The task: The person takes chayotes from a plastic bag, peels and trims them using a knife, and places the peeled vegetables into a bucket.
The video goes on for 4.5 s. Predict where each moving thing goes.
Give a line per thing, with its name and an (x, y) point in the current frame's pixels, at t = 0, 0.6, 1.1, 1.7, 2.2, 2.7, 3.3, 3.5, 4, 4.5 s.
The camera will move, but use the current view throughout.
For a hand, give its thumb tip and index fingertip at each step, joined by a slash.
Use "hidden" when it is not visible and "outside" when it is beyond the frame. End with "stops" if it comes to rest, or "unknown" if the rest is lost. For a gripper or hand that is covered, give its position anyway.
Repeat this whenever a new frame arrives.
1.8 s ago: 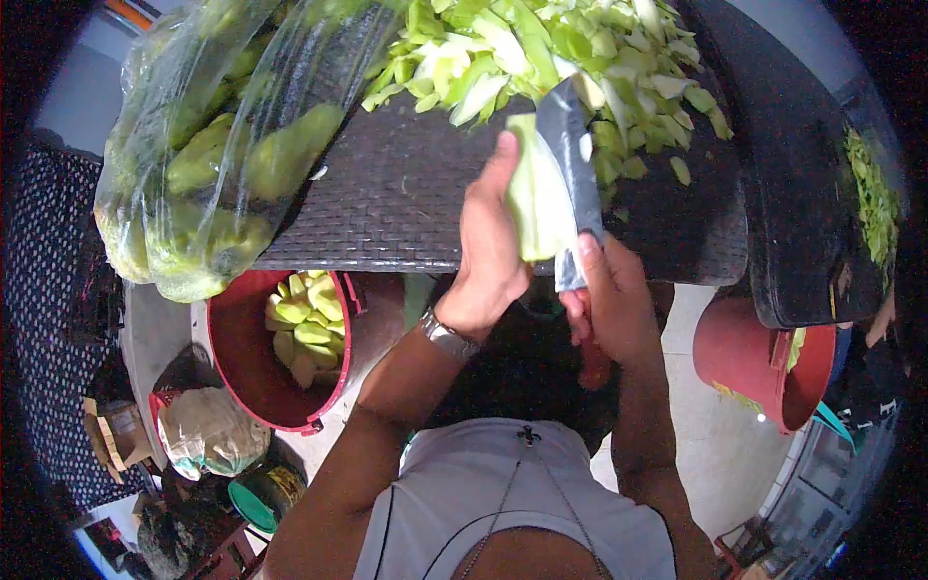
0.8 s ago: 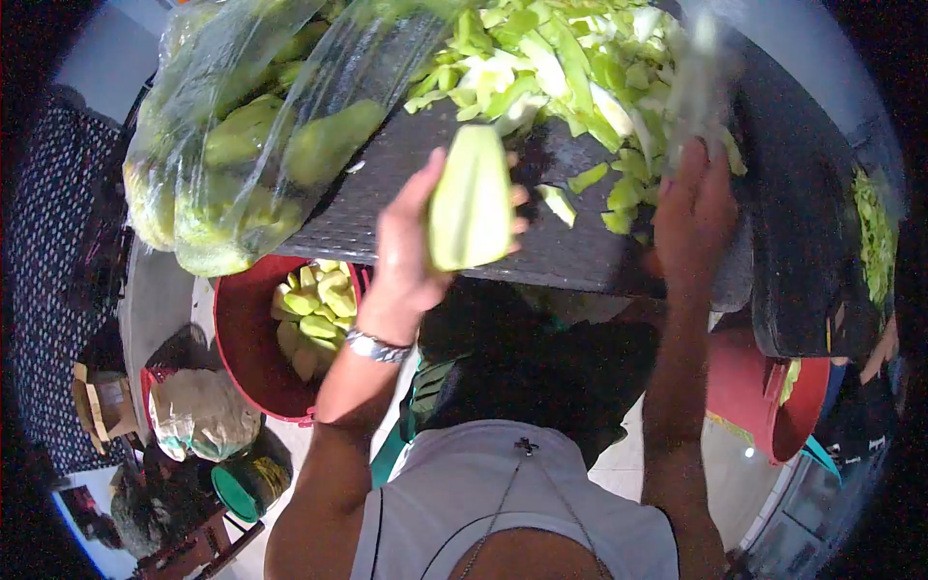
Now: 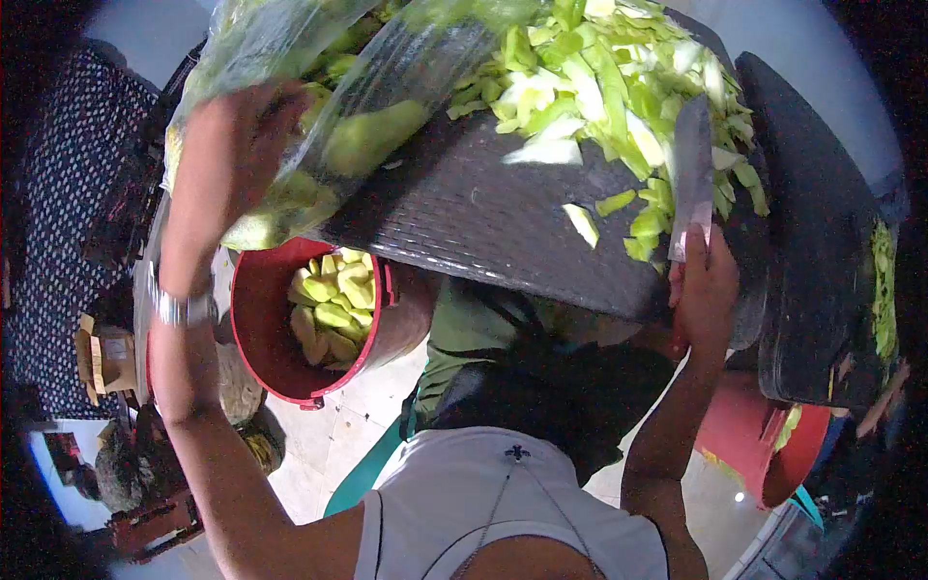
large knife with red-brown handle: (690, 203) (716, 247) (670, 181) (718, 191) (719, 201) (721, 224) (663, 184) (608, 239) (589, 269) (586, 255)
chayote with brown patch: hidden hidden (623, 79) (647, 219) (606, 181) (604, 156) (617, 170) (626, 171) (619, 187) (625, 186)
left hand: (292, 109)/(291, 103) (317, 109)/(321, 84) (577, 4)/(584, 14) (614, 157)/(650, 187) (553, 130)/(599, 123) (561, 121)/(608, 124) (559, 118)/(613, 123) (572, 127)/(627, 140) (574, 131)/(618, 141) (583, 134)/(627, 143)
right hand: (694, 228)/(681, 238) (706, 270)/(698, 279) (665, 171)/(631, 158) (716, 196)/(676, 188) (718, 211)/(676, 206) (717, 236)/(683, 230) (665, 246)/(684, 227) (621, 284)/(666, 263) (604, 310)/(663, 277) (607, 297)/(668, 262)

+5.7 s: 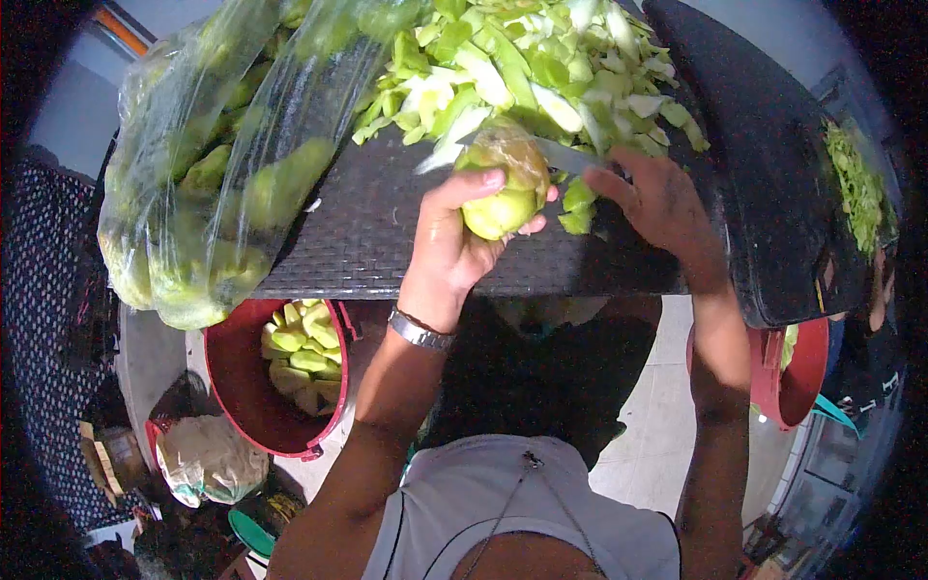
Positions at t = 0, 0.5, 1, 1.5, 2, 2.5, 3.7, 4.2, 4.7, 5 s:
large knife with red-brown handle: (573, 159) (587, 116) (634, 141) (620, 169) (623, 174) (620, 169) (630, 169) (640, 168) (570, 191) (559, 186)
chayote with brown patch: (503, 183) (489, 169) (477, 54) outside hidden hidden hidden hidden hidden hidden
green pear-shaped chayote: (287, 181) (287, 181) (287, 181) (287, 181) (287, 181) (287, 181) (294, 182) (299, 34) (578, 185) (578, 169)
left hand: (495, 167)/(524, 147) (459, 145)/(507, 135) (512, 88)/(458, 30) outside outside outside (280, 195)/(288, 172) (326, 50)/(319, 19) (564, 233)/(562, 178) (563, 222)/(562, 174)
right hand: (587, 183)/(617, 171) (615, 142)/(619, 146) (650, 174)/(647, 198) (640, 204)/(652, 222) (643, 200)/(653, 222) (641, 209)/(651, 221) (648, 213)/(656, 225) (644, 212)/(645, 223) (611, 250)/(641, 213) (594, 238)/(632, 205)

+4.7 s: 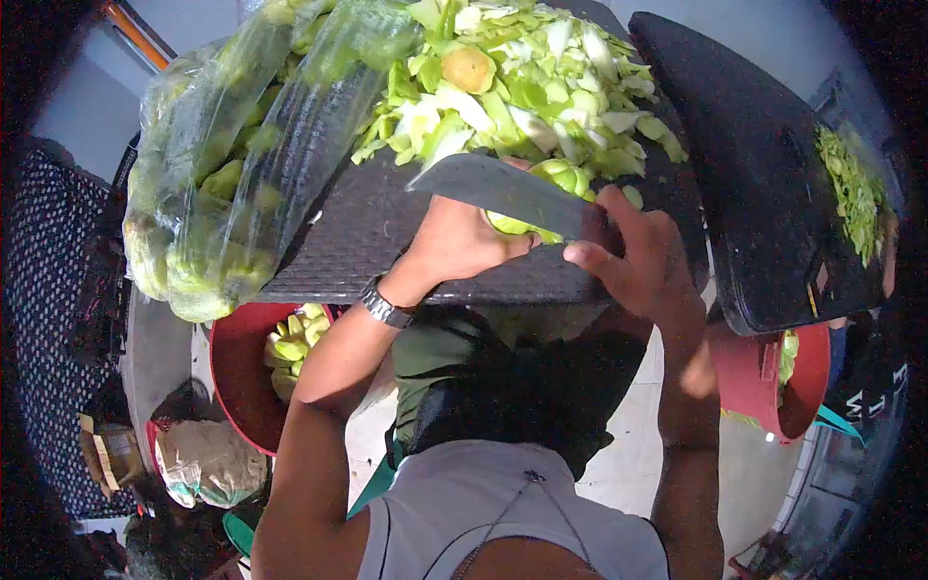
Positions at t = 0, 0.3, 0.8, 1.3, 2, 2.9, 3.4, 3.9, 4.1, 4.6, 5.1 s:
large knife with red-brown handle: (529, 199) (519, 195) (578, 129) (560, 154) (576, 134) (574, 145) (485, 216) (570, 134) (586, 127) (570, 164) (542, 126)
green pear-shaped chayote: (544, 196) (541, 180) (462, 156) (456, 178) (506, 208) (488, 202) (498, 178) (475, 200) (444, 146) (478, 161) (519, 224)
left hand: (531, 239)/(528, 189) (527, 228)/(525, 185) (452, 129)/(465, 113) (475, 191)/(464, 143) (522, 268)/(523, 173) (500, 270)/(498, 168) (505, 254)/(497, 190) (504, 212)/(509, 195) (354, 128)/(447, 113) (422, 111)/(462, 102) (552, 268)/(533, 192)
right hand: (565, 248)/(601, 217) (548, 238)/(591, 209) (611, 165)/(621, 177) (587, 205)/(604, 200) (601, 171)/(615, 164) (600, 192)/(610, 164) (522, 250)/(562, 214) (598, 168)/(607, 179) (614, 190)/(617, 185) (592, 209)/(585, 241) (539, 166)/(548, 189)

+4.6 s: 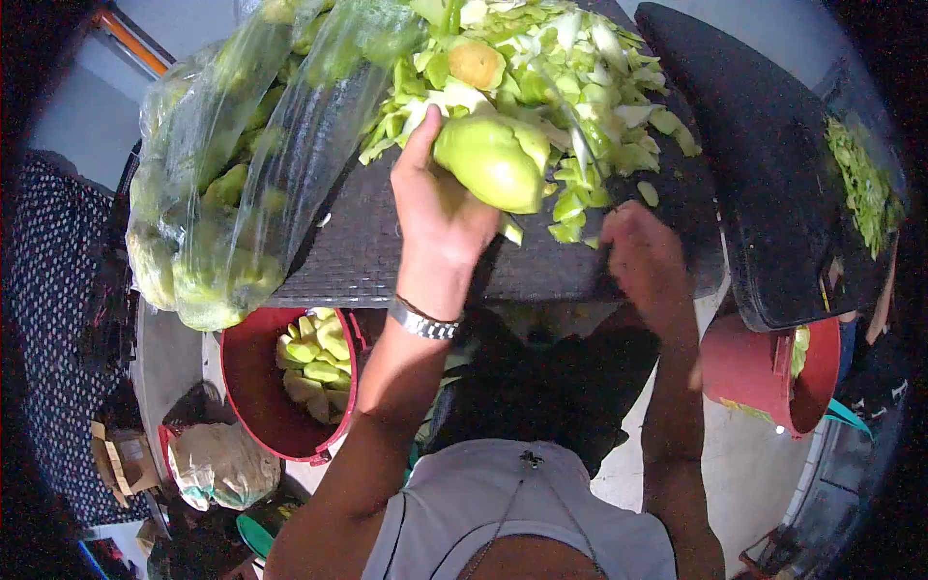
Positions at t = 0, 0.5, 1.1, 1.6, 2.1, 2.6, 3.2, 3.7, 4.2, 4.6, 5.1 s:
large knife with red-brown handle: (587, 162) (558, 123) (549, 170) (516, 210) (529, 167) (561, 120) (613, 139) (498, 251) (490, 260) (565, 143) (492, 226)
green pear-shaped chayote: (493, 161) (537, 225) (524, 210) (522, 197) (492, 198) (494, 208) (513, 207) (515, 193) (519, 199) (512, 212) (517, 190)
left hand: (433, 110)/(474, 99) (572, 271)/(550, 191) (559, 259)/(526, 176) (534, 261)/(512, 175) (531, 243)/(491, 160) (526, 257)/(512, 172) (470, 162)/(530, 159) (484, 142)/(523, 153) (491, 161)/(531, 165) (481, 162)/(528, 157) (476, 170)/(516, 163)
right hand: (612, 210)/(603, 241) (557, 165)/(565, 188) (582, 190)/(611, 172) (561, 242)/(593, 211) (562, 211)/(589, 196) (587, 157)/(598, 178) (631, 154)/(590, 196) (536, 296)/(583, 256) (527, 303)/(578, 245) (588, 190)/(615, 185) (539, 260)/(583, 227)

